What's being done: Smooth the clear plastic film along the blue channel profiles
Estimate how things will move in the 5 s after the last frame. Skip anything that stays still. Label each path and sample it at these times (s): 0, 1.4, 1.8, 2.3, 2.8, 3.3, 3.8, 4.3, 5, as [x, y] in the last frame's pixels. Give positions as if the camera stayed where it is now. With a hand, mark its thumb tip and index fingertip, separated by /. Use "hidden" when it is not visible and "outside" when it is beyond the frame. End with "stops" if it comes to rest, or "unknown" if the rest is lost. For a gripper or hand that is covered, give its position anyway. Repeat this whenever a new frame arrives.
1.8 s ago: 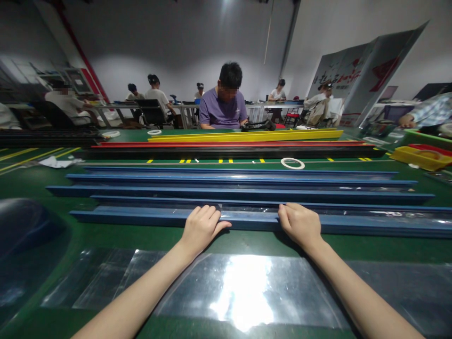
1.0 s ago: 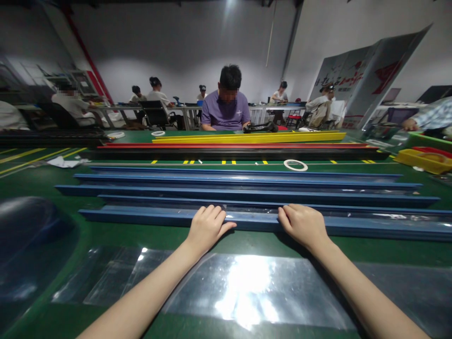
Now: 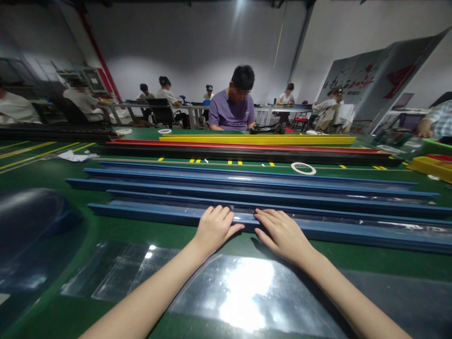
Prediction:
blue channel profile lined with clear film: [267, 223] [267, 223] [268, 223] [269, 223] [270, 223] [269, 222] [269, 222] [272, 223] [284, 221]
right hand: [257, 229]/[253, 217] [258, 229]/[255, 220] [259, 229]/[257, 220] [259, 228]/[258, 224] [264, 219]/[267, 226] [260, 209]/[264, 220] [262, 209]/[267, 221] [261, 210]/[267, 221] [280, 209]/[288, 222]

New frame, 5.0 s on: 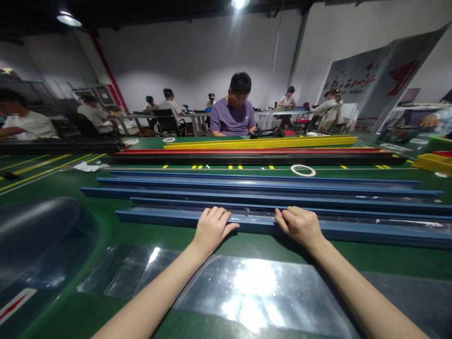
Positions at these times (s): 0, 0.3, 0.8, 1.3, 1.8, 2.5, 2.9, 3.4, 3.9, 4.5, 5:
right hand: [277, 211]/[286, 224] [280, 208]/[287, 222] [275, 214]/[275, 217] [270, 221]/[267, 215] [270, 222]/[267, 215] [270, 222]/[266, 215] [269, 221]/[266, 213] [268, 225]/[266, 213] [267, 228]/[266, 213] [270, 224]/[269, 215] [270, 223]/[269, 214]

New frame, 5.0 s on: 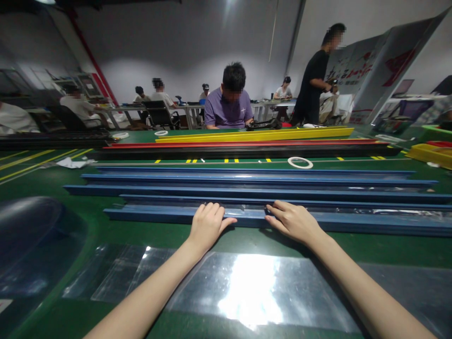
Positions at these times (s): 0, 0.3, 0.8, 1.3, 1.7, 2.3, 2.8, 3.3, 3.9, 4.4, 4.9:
left hand: [236, 219]/[221, 219] [236, 219]/[220, 219] [236, 220]/[221, 219] [236, 220]/[224, 215] [236, 219]/[224, 216] [236, 219]/[224, 215] [237, 219]/[226, 216] [223, 223]/[220, 214] [203, 224]/[197, 212] [212, 231]/[205, 217] [208, 228]/[199, 224]
right hand: [267, 217]/[266, 208] [267, 217]/[266, 209] [267, 216]/[266, 208] [268, 216]/[269, 212] [268, 217]/[267, 211] [269, 210]/[272, 212] [256, 203]/[263, 210] [236, 201]/[242, 210] [240, 202]/[246, 212] [260, 209]/[267, 219] [260, 212]/[266, 222]

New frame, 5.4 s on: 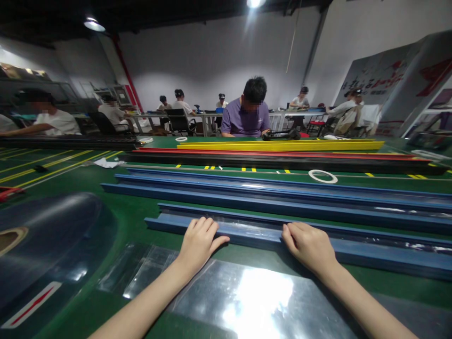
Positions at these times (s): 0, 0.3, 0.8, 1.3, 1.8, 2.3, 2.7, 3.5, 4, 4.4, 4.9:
right hand: [284, 227]/[290, 239] [285, 227]/[290, 240] [284, 227]/[290, 239] [280, 228]/[288, 241] [246, 234]/[242, 232] [244, 238]/[243, 230] [244, 242]/[242, 232] [243, 245]/[242, 233] [242, 245]/[243, 233] [242, 245]/[243, 233] [243, 242]/[245, 236]

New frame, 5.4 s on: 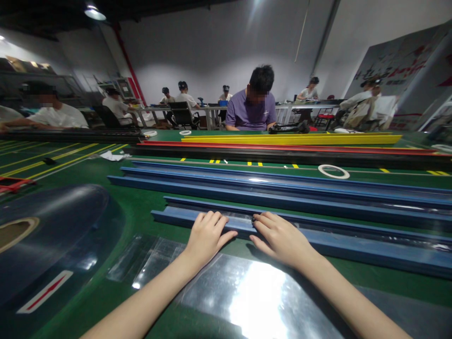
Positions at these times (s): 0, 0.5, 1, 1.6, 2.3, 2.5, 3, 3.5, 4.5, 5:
blue channel profile lined with clear film: [301, 236] [303, 237] [293, 235] [288, 236] [288, 237] [288, 237] [290, 237] [291, 238] [290, 240] [283, 238]
left hand: [235, 232]/[227, 225] [235, 232]/[227, 224] [216, 219]/[210, 222] [175, 223]/[177, 215] [176, 223]/[177, 216] [176, 224]/[176, 216] [177, 224]/[177, 215] [176, 222]/[177, 215] [186, 229]/[184, 220] [182, 227]/[179, 221]
right hand: [253, 237]/[253, 232] [252, 236]/[256, 232] [254, 233]/[260, 235] [227, 230]/[232, 228] [222, 228]/[227, 227] [223, 227]/[227, 227] [225, 225]/[228, 225] [225, 225]/[227, 225] [241, 230]/[241, 233] [240, 230]/[241, 235]

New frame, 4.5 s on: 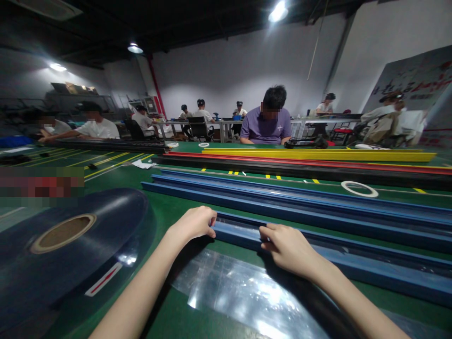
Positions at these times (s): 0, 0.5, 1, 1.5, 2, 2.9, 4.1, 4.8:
blue channel profile lined with clear film: [321, 257] [314, 254] [307, 252] [297, 250] [286, 243] [285, 242] [388, 270] [355, 259]
left hand: [213, 237]/[211, 228] [210, 234]/[207, 228] [208, 235]/[203, 228] [210, 218]/[201, 222] [196, 215]/[193, 220] [193, 215]/[192, 219] [366, 269]/[340, 237] [307, 242]/[291, 224]
right hand: [267, 242]/[268, 245] [266, 243]/[268, 247] [264, 243]/[268, 248] [262, 244]/[267, 246] [229, 240]/[234, 239] [216, 236]/[208, 221] [404, 261]/[386, 249] [369, 255]/[354, 236]

